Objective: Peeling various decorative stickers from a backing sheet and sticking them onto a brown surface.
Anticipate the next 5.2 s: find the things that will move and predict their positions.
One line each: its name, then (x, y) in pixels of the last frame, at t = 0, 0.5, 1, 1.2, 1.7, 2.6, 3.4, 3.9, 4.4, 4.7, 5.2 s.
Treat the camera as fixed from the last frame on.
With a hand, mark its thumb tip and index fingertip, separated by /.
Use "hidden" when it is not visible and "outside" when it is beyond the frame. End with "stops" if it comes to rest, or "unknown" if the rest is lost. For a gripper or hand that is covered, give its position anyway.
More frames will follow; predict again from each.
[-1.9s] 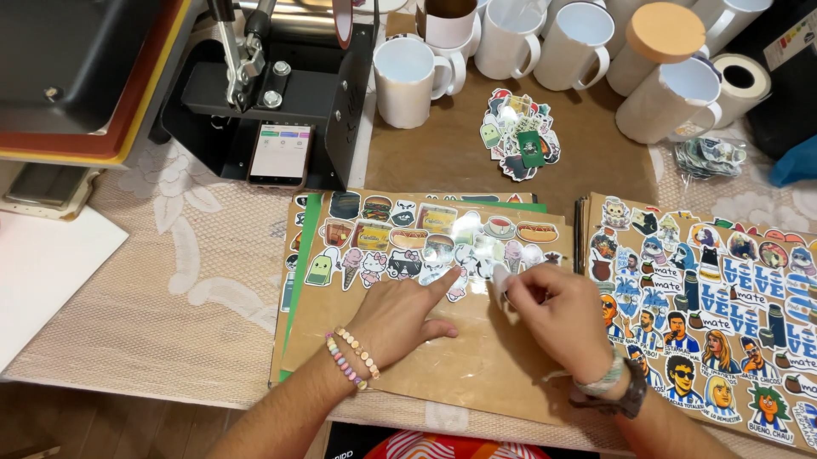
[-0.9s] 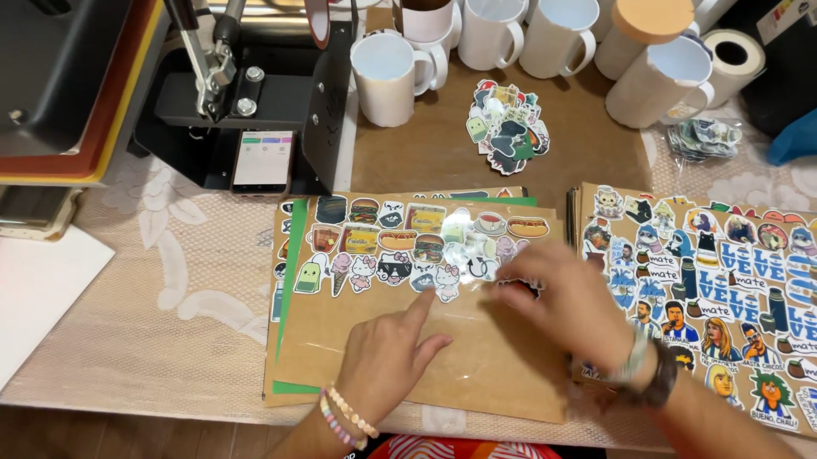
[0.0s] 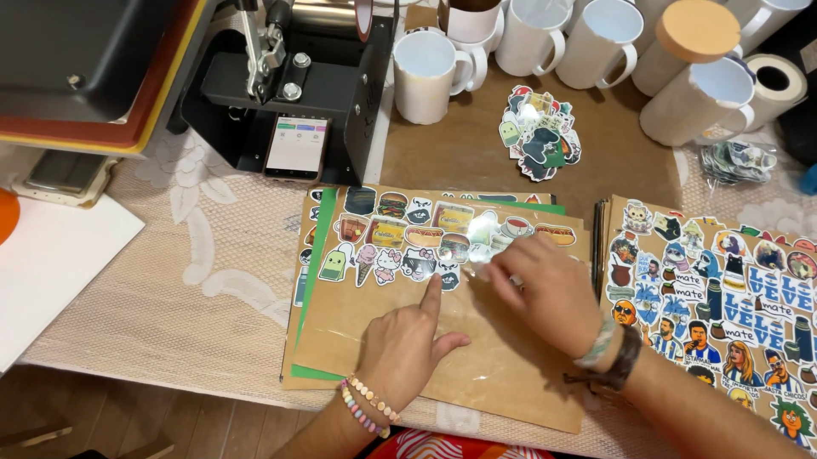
small white Hello Kitty sticker: (480, 269) (490, 301) (494, 316) (495, 317) (551, 149) (548, 150) (548, 150) (548, 150) (548, 150) (548, 150) hidden
black-and-white face sticker: (447, 275) (447, 275) (447, 275) (447, 275) (447, 275) (447, 275) (449, 253) (502, 224) (498, 224) (493, 229) (548, 150)
left hand: (469, 339)/(434, 275) (470, 320)/(470, 302) (493, 328)/(490, 311) (479, 323)/(477, 312) (444, 319)/(427, 333) (418, 336)/(441, 335) (426, 346)/(448, 317) (491, 233)/(494, 217) (490, 227)/(485, 224) (460, 210)/(468, 207) (425, 179)/(419, 193)
right hand: (484, 268)/(504, 275) (512, 294)/(512, 306) (513, 324)/(516, 333) (519, 321)/(521, 333) (557, 148)/(566, 163) (454, 312)/(463, 284) (459, 254)/(463, 258) (515, 217)/(507, 224) (508, 220)/(504, 224) (514, 225)/(507, 227) (540, 150)/(547, 155)

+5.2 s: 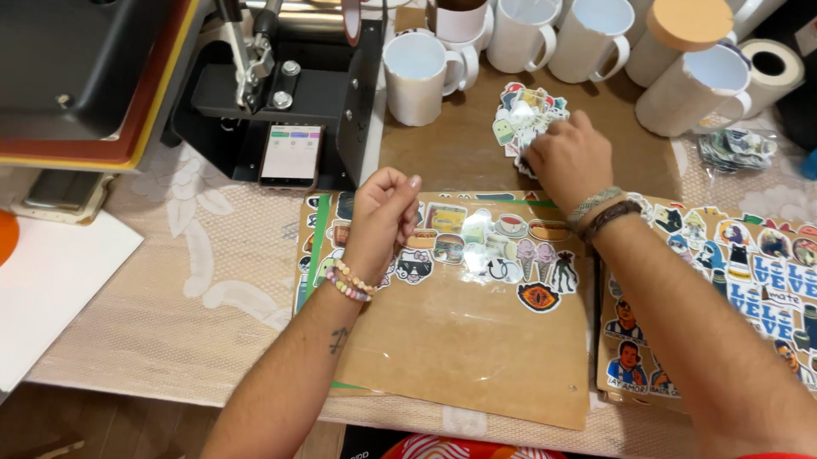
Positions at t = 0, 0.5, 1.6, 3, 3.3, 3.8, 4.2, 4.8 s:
Hello Kitty sticker with sunglasses: (414, 266) (414, 266) (438, 224) (464, 224) (464, 225) (542, 143) stops
left hand: (416, 180)/(411, 194) (387, 173)/(401, 156) (388, 307)/(393, 211) (456, 227)/(457, 217) (448, 219)/(454, 214) (404, 185)/(394, 191) (349, 160)/(360, 160) (384, 182)/(399, 180)
right hand: (531, 145)/(538, 150) (412, 303)/(414, 264) (451, 220)/(453, 230) (476, 216)/(475, 241) (480, 218)/(475, 239) (541, 139)/(549, 144) (391, 271)/(408, 263) (390, 272)/(402, 271)

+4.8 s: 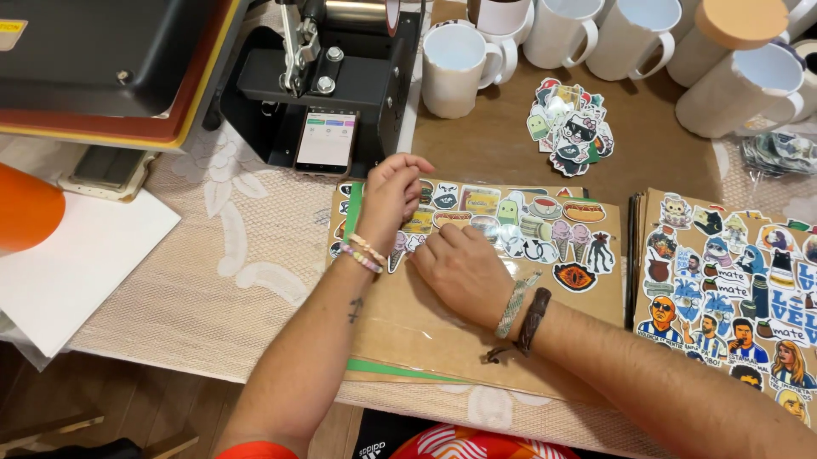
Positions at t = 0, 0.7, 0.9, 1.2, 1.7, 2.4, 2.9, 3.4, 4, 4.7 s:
pink Hello Kitty sticker: (414, 245) (458, 212) (477, 207) (487, 212) (487, 217) (490, 219) (492, 217) (499, 208) (554, 132) (549, 135)
left hand: (416, 167)/(431, 167) (434, 170)/(442, 172) (466, 203)/(472, 186) (477, 217)/(484, 212) (479, 220)/(473, 217) (484, 219)/(474, 218) (483, 219)/(472, 220) (478, 216)/(470, 216) (427, 187)/(440, 170) (395, 173)/(403, 195)
right hand: (419, 256)/(430, 256) (477, 202)/(475, 219) (497, 201)/(490, 224) (500, 203)/(495, 227) (497, 208)/(493, 227) (500, 209)/(497, 226) (500, 210)/(498, 227) (511, 209)/(508, 221) (544, 146)/(555, 140) (375, 284)/(391, 247)

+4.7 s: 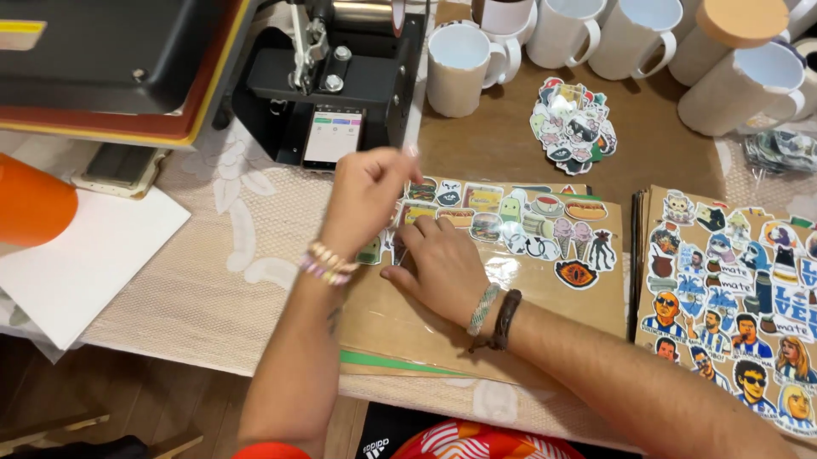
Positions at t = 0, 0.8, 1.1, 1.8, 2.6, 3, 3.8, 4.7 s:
pink ice cream cone sticker: (394, 246) (438, 234) (463, 269) (511, 281) (511, 289) (522, 286) (571, 133) (571, 133)
green tea bag sticker: (370, 251) (370, 251) (370, 251) (370, 251) (370, 251) (370, 251) (370, 251) (384, 212)
left hand: (408, 166)/(414, 188) (395, 276)/(396, 248) (450, 281)/(464, 260) (486, 283)/(490, 275) (494, 292)/(496, 287) (447, 270)/(453, 265) (294, 266)/(299, 260) (384, 318)/(345, 268)
right hand: (385, 277)/(400, 241) (461, 218)/(472, 254) (492, 262)/(488, 288) (529, 278)/(524, 309) (521, 288)/(512, 302) (543, 287)/(526, 291) (426, 243)/(433, 243) (389, 212)/(404, 221)

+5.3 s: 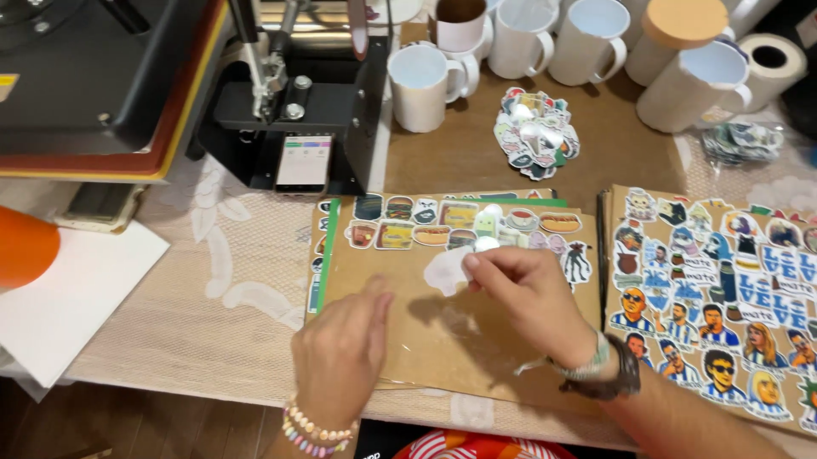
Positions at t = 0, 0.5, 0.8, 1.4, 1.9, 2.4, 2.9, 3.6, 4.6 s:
green tea bag sticker: (448, 270) (524, 294) (540, 291) (570, 179) (533, 153) stops
orange fiery eye sticker: (552, 279) (552, 279) (552, 279) (552, 279) (552, 279) (552, 279) (552, 279) (552, 284) (584, 265)
left hand: (391, 303)/(383, 285) (524, 309)/(520, 293) (527, 296)/(526, 289) (405, 292)/(426, 297) (417, 303)/(410, 313) (504, 283)/(498, 283) (516, 289)/(506, 296) (520, 261)/(511, 274) (520, 274)/(518, 289)
right hand: (468, 262)/(465, 288) (538, 296)/(527, 307) (551, 295)/(540, 310) (585, 180)/(582, 190) (545, 207)/(548, 195) (535, 320)/(536, 309) (538, 320)/(535, 312) (544, 307)/(559, 277) (607, 264)/(599, 275)

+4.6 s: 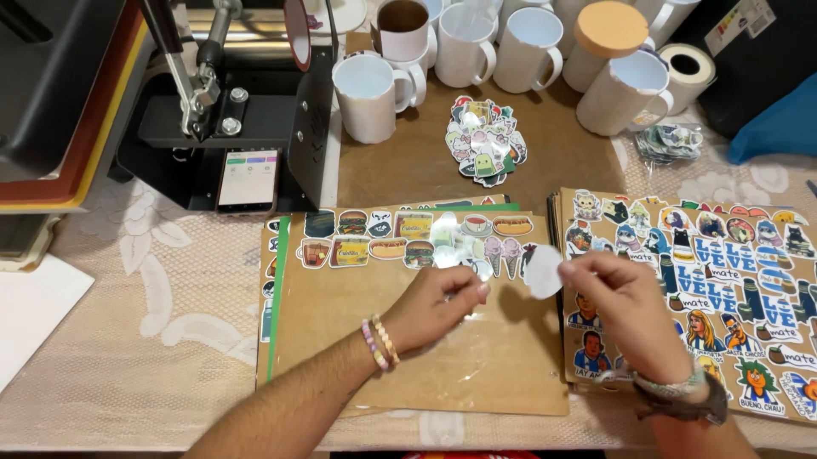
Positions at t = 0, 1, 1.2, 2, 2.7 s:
orange fiery eye sticker: (543, 272) (484, 292) (485, 296) (500, 269) (497, 153)
left hand: (481, 285)/(481, 301) (477, 289)/(476, 286) (476, 290)/(478, 288) (472, 303)/(471, 301) (430, 247)/(447, 253)
right hand: (564, 269)/(557, 280) (487, 280)/(482, 284) (485, 280)/(481, 291) (518, 256)/(514, 281) (482, 161)/(492, 151)

